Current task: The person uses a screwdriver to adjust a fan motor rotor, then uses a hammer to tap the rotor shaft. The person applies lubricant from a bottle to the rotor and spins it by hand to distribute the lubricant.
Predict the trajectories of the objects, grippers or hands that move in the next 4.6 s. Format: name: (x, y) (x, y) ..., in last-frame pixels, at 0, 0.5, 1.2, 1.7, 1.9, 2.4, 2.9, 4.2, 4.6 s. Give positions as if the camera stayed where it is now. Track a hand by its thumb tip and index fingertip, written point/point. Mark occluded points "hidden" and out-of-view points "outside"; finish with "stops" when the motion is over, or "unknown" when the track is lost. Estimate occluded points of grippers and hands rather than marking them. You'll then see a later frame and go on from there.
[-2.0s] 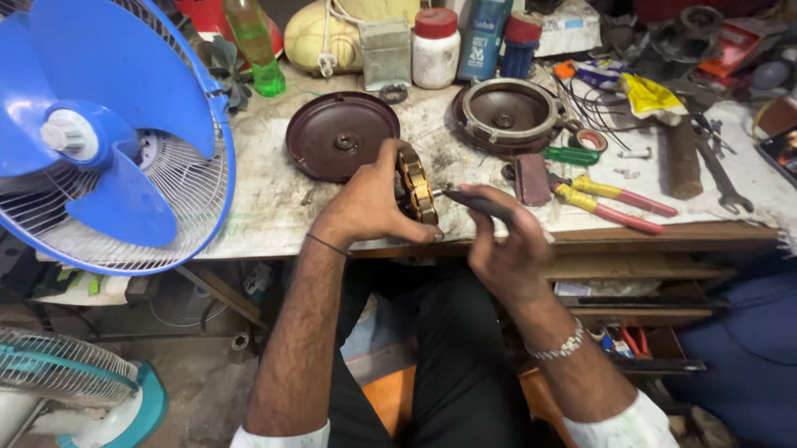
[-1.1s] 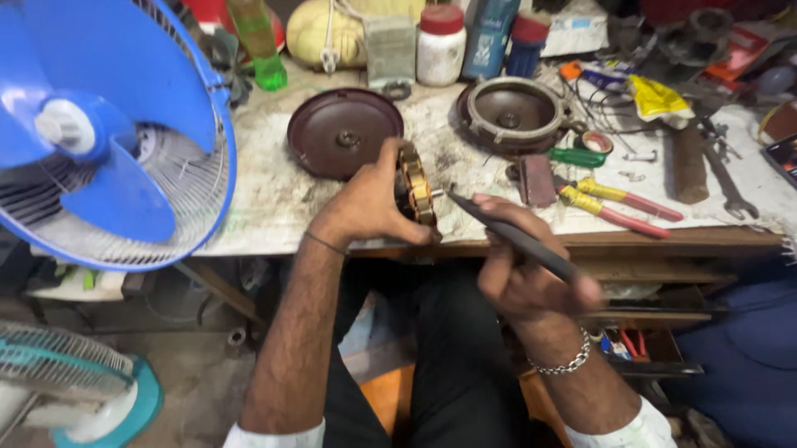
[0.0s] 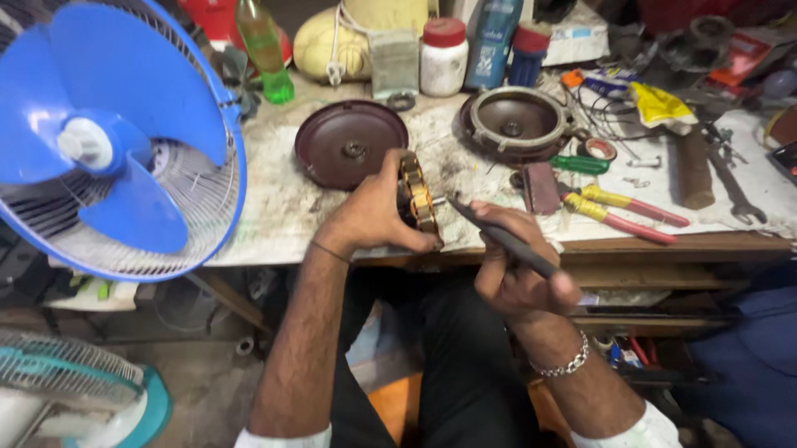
dark pointed metal file: (503, 236) (490, 221) (471, 216) (526, 216) (529, 208) (506, 207) (495, 218) (508, 229) (469, 207)
left hand: (431, 243)/(407, 156) (430, 243)/(407, 157) (435, 241)/(407, 150) (436, 222)/(399, 127) (433, 236)/(396, 139) (446, 241)/(412, 145) (445, 244)/(412, 144) (440, 246)/(406, 142) (431, 242)/(396, 141)
right hand: (487, 214)/(484, 198) (482, 216)/(478, 198) (469, 228)/(503, 231) (513, 216)/(579, 228) (516, 210)/(585, 216) (502, 213)/(552, 215) (493, 216)/(512, 204) (495, 216)/(495, 193) (467, 216)/(503, 207)

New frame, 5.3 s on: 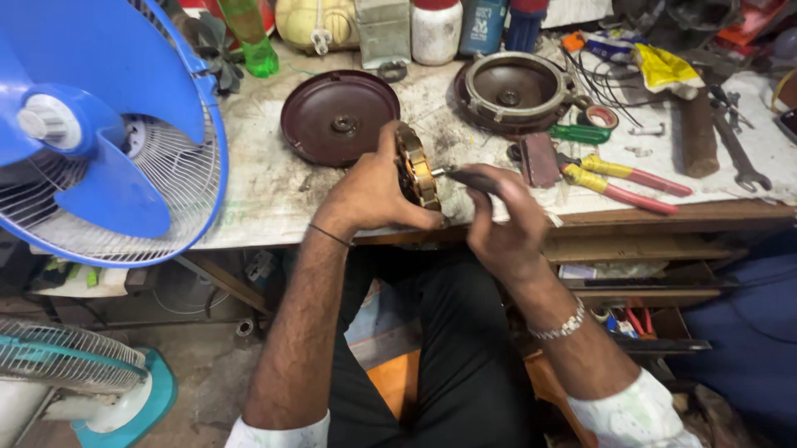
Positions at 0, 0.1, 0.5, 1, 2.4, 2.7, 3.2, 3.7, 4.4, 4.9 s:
dark pointed metal file: (473, 179) (509, 194) (474, 183) (505, 195) (491, 189) (507, 198) (489, 188) (479, 181) (494, 183) (491, 185)
right hand: (469, 189)/(503, 182) (496, 184)/(512, 161) (471, 193)/(513, 195) (494, 188)/(498, 169) (483, 191)/(527, 194) (491, 186)/(497, 167) (483, 188)/(490, 173) (482, 200)/(514, 188) (485, 184)/(507, 176) (486, 188)/(527, 194)

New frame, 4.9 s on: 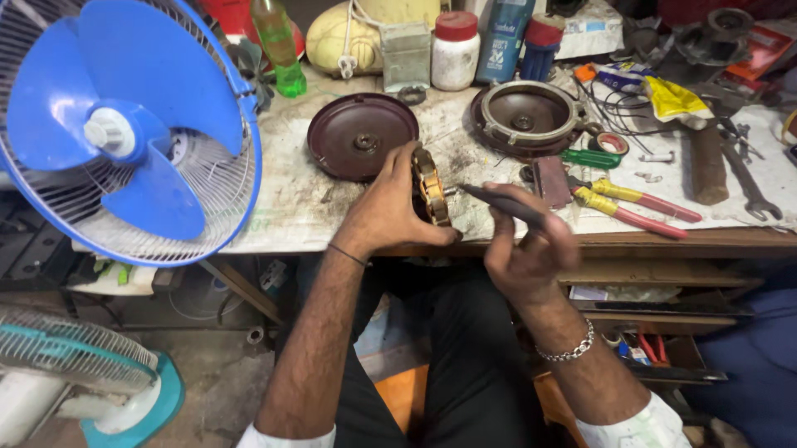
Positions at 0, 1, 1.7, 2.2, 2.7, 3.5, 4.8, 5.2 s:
copper-wound fan motor rotor: (430, 189) (431, 185) (432, 186) (431, 185) (430, 185) (428, 185) (421, 170) (412, 160)
dark pointed metal file: (504, 204) (517, 205) (488, 198) (507, 218) (500, 218) (512, 207) (540, 199) (543, 196)
left hand: (455, 233)/(410, 132) (447, 234)/(416, 145) (443, 235)/(413, 154) (441, 232)/(414, 153) (440, 234)/(414, 148) (443, 233)/(412, 145) (447, 212)/(412, 126) (444, 199)/(404, 122)
right hand: (499, 207)/(539, 214) (510, 203)/(566, 215) (484, 208)/(522, 201) (498, 209)/(514, 198) (492, 206)/(531, 215) (505, 202)/(553, 214) (516, 197)/(605, 204) (519, 195)/(608, 199)

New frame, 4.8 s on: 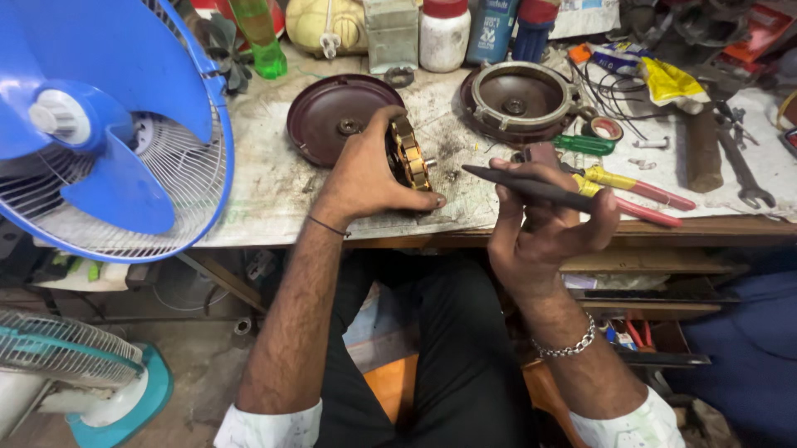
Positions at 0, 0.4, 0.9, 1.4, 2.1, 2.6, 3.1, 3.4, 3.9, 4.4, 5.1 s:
copper-wound fan motor rotor: (408, 157) (400, 146) (390, 145) (422, 172) stops
dark pointed metal file: (532, 188) (535, 184) (537, 184) (518, 203) (487, 186) (476, 187) (480, 187) (481, 187) (483, 182) (506, 191) (475, 186)
left hand: (436, 201)/(399, 109) (433, 187)/(390, 105) (427, 187)/(384, 101) (445, 219)/(413, 126) (448, 218)/(410, 120) (445, 222)/(410, 125) (443, 222)/(410, 126) (449, 222)/(405, 122) (444, 222)/(406, 127) (444, 235)/(396, 109) (436, 217)/(408, 132)
right hand: (507, 184)/(599, 193) (510, 183)/(603, 188) (514, 181)/(607, 183) (499, 195)/(580, 214) (482, 200)/(530, 178) (470, 203)/(509, 184) (472, 194)/(518, 188) (470, 198)/(519, 191) (479, 189)/(528, 181) (497, 188)/(560, 196) (471, 197)/(511, 188)

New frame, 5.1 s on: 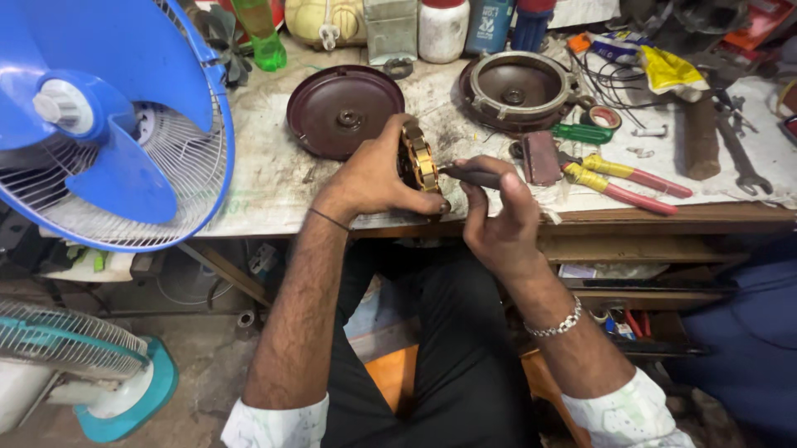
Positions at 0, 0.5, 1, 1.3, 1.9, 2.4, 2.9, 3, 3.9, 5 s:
dark pointed metal file: (473, 175) (490, 186) (506, 198) (479, 188) (470, 178) (475, 175) (498, 198) (469, 177) (477, 170) (496, 192)
right hand: (470, 187)/(509, 176) (481, 185)/(499, 172) (489, 185)/(504, 171) (474, 188)/(503, 184) (469, 189)/(508, 175) (469, 184)/(512, 179) (487, 186)/(499, 171) (474, 189)/(506, 171) (475, 178)/(495, 155) (490, 187)/(498, 171)

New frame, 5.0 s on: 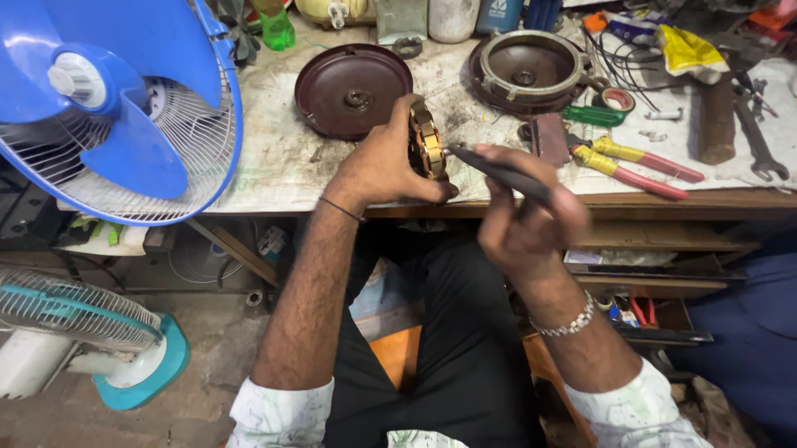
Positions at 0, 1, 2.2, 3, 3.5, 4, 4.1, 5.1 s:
dark pointed metal file: (503, 174) (481, 156) (484, 167) (512, 165) (512, 166) (538, 152) (534, 152) (503, 170)
right hand: (498, 169)/(506, 151) (479, 166)/(515, 151) (481, 175)/(525, 164) (500, 172)/(565, 163) (498, 172)/(563, 162) (519, 165)/(599, 151) (515, 157)/(588, 145) (493, 167)/(542, 168)

